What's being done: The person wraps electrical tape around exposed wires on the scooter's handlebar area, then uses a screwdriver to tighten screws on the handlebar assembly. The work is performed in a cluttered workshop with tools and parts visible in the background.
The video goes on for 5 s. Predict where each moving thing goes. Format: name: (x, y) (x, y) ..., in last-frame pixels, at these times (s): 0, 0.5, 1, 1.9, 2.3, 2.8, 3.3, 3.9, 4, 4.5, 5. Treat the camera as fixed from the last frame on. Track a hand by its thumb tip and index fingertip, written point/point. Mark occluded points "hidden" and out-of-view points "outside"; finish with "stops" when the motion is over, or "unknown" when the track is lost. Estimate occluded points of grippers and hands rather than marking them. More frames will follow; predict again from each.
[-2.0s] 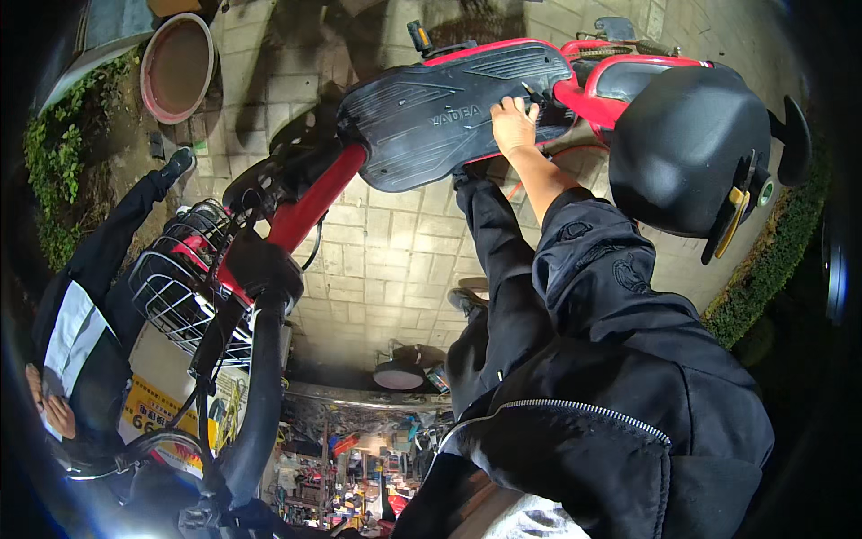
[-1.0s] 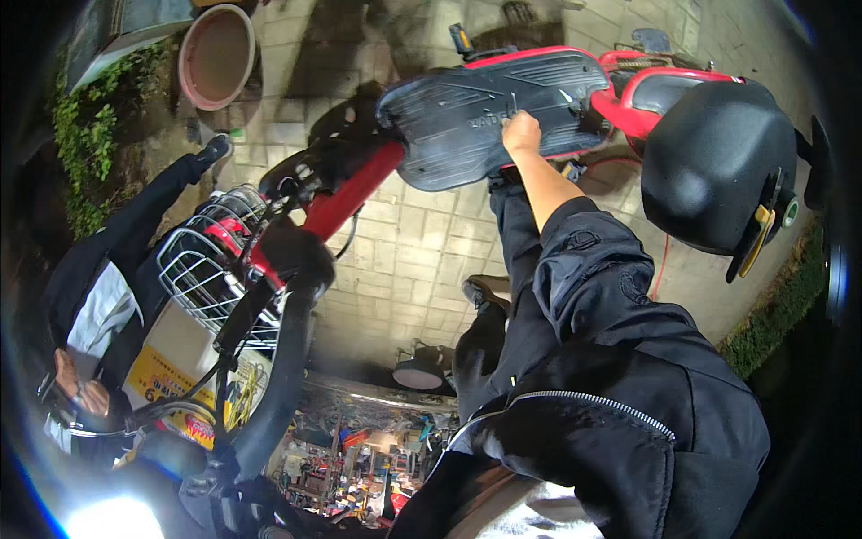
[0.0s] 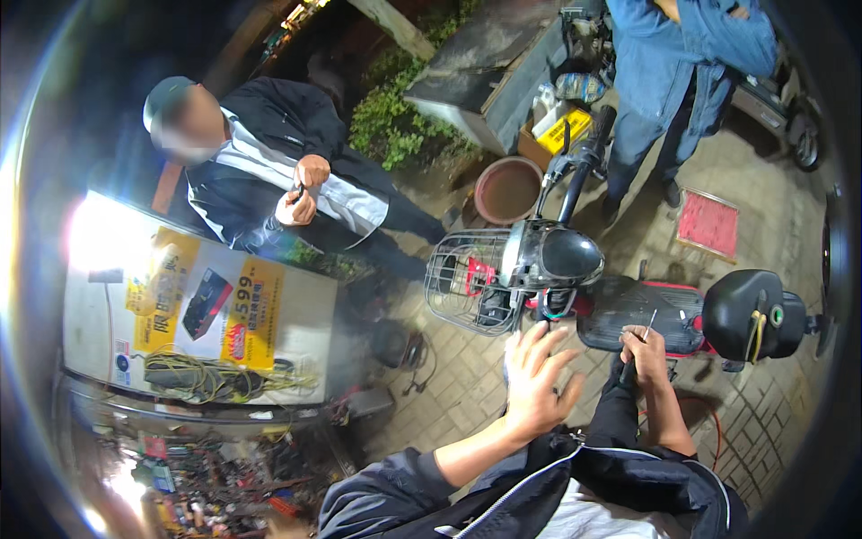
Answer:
green-handled screwdriver: (642, 337) (632, 456) (619, 410) (592, 392) (572, 405) (533, 392) (534, 388) (532, 368) (533, 356) (547, 327) (550, 320)
black scooter headlight housing: (559, 256) (559, 256) (559, 256) (559, 256) (559, 256) (559, 256) (559, 256) (540, 264) (541, 260) stops
left hand: (573, 373)/(571, 351) (640, 405)/(651, 391) (538, 352)/(546, 357) (568, 325)/(579, 327) (561, 324)/(577, 332) (556, 312)/(563, 324) (570, 240)/(574, 231) (585, 235)/(585, 234) (586, 232)/(588, 232) (583, 233)/(585, 236) (585, 236)/(583, 237)
right hand: (626, 334)/(624, 333) (665, 405)/(657, 403) (634, 366)/(615, 364) (583, 408)/(596, 385) (579, 402)/(573, 395) (511, 429)/(535, 414) (510, 422)/(539, 413) (500, 403)/(530, 396) (499, 387)/(533, 386) (509, 353)/(536, 349) (510, 338)/(540, 340)

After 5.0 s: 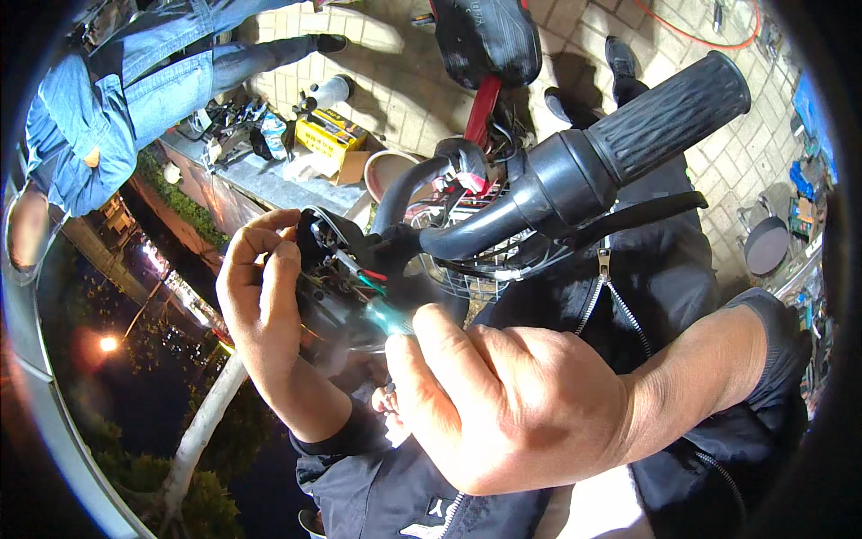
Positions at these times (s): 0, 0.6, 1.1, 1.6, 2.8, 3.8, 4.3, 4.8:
green-handled screwdriver: (385, 315) (366, 285) (388, 274) (410, 324) (264, 193) (252, 194) (239, 200) (194, 199)
black scooter headlight housing: (337, 286) (322, 270) (328, 266) (335, 268) (352, 264) (357, 255) stops
left hand: (283, 244)/(289, 241) (273, 219)/(275, 221) (281, 219)/(289, 198) (301, 213)/(285, 184) (385, 278)/(286, 266) (391, 270)/(294, 256) (387, 268)/(300, 253) (365, 242)/(317, 232)
right hand: (418, 388)/(421, 332) (385, 376)/(407, 295) (467, 347)/(441, 291) (493, 396)/(473, 334) (287, 190)/(246, 170) (278, 189)/(231, 192) (269, 183)/(216, 188) (226, 167)/(166, 187)

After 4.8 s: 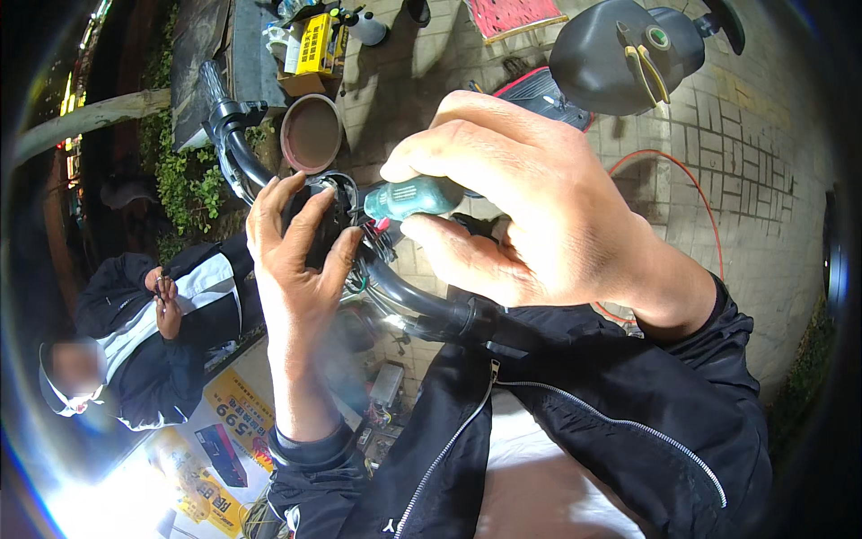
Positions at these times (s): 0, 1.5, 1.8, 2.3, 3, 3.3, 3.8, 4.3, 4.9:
green-handled screwdriver: (401, 199) (442, 441) (435, 443) (422, 386) (407, 354) (407, 352) (408, 350) (407, 353) (394, 352)
black scooter headlight housing: (325, 226) (312, 239) (312, 239) (312, 239) (312, 239) (312, 239) (322, 236) (299, 212) (287, 221)
left hand: (346, 236)/(326, 196) (364, 331)/(372, 322) (353, 333)/(369, 324) (340, 309)/(350, 298) (331, 315)/(340, 299) (332, 315)/(343, 295) (325, 313)/(346, 284) (349, 168)/(324, 132) (308, 161)/(292, 155)
right hand: (434, 219)/(405, 171) (470, 467)/(490, 455) (445, 468)/(470, 452) (441, 414)/(458, 398) (425, 384)/(442, 365) (424, 384)/(442, 362) (427, 384)/(443, 363) (421, 387)/(438, 367) (405, 387)/(431, 370)

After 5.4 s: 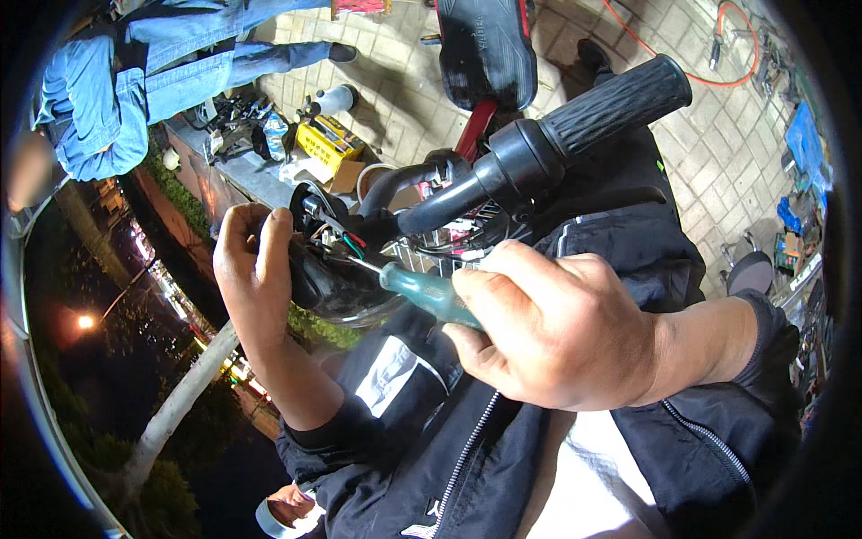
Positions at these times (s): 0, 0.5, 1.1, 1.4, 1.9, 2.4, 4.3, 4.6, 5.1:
green-handled screwdriver: (411, 284) (374, 270) (354, 293) (357, 281) (367, 276) (369, 273) (402, 240) (413, 191) (405, 155)
black scooter headlight housing: (333, 263) (330, 263) (326, 265) (327, 265) (329, 267) (329, 266) (321, 231) (327, 213) (317, 199)
left hand: (277, 212)/(273, 222) (280, 213)/(275, 222) (281, 213)/(277, 223) (282, 213)/(277, 223) (283, 217)/(278, 227) (284, 215)/(278, 226) (328, 234)/(280, 235) (362, 227)/(301, 227) (374, 198)/(293, 194)
right hand: (481, 330)/(476, 282) (446, 309)/(461, 303) (419, 339)/(431, 329) (414, 331)/(431, 323) (411, 316)/(428, 301) (416, 307)/(423, 291) (401, 260)/(423, 227) (425, 208)/(415, 160) (406, 165)/(414, 128)

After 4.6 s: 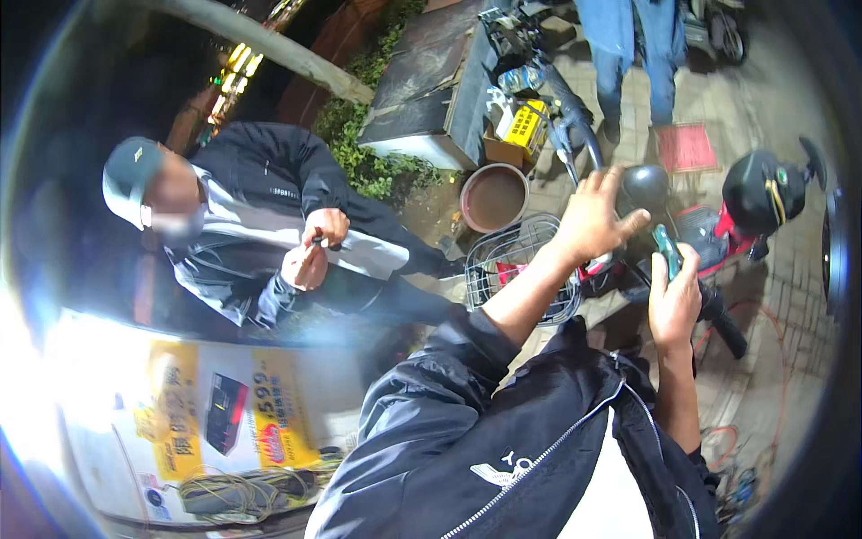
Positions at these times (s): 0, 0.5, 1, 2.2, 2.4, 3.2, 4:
green-handled screwdriver: (665, 248) (686, 242) (676, 235) (670, 233) (667, 226) (668, 232) (671, 239)
left hand: (644, 219)/(614, 165) (662, 226)/(639, 162) (651, 233)/(633, 161) (639, 231)/(626, 158) stops
right hand: (660, 257)/(680, 246) (692, 247)/(698, 245) (681, 244)/(688, 255) (674, 235)/(681, 245) (670, 233)/(676, 240) (664, 235)/(679, 237) (665, 239)/(680, 238)

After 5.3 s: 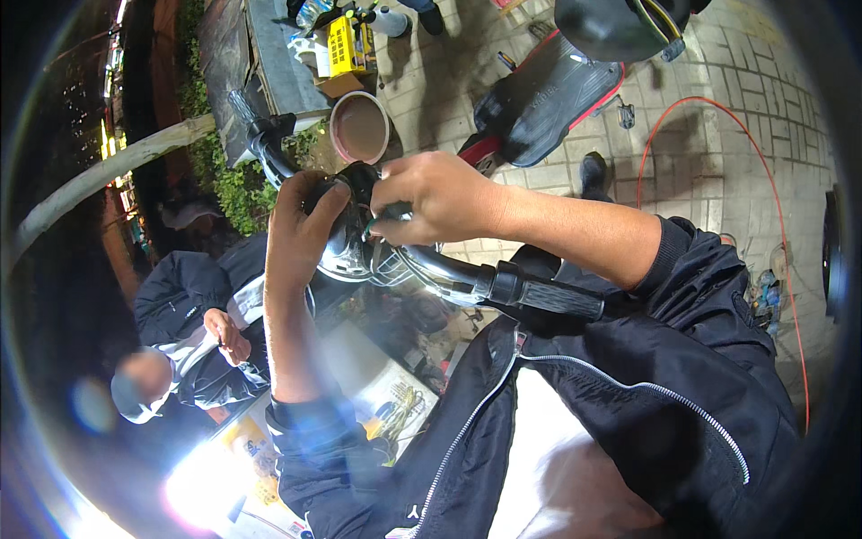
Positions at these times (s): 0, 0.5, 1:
green-handled screwdriver: (387, 218) (399, 235) (377, 226)
right hand: (387, 236)/(387, 215) (398, 256)/(400, 237) (376, 239)/(381, 215)

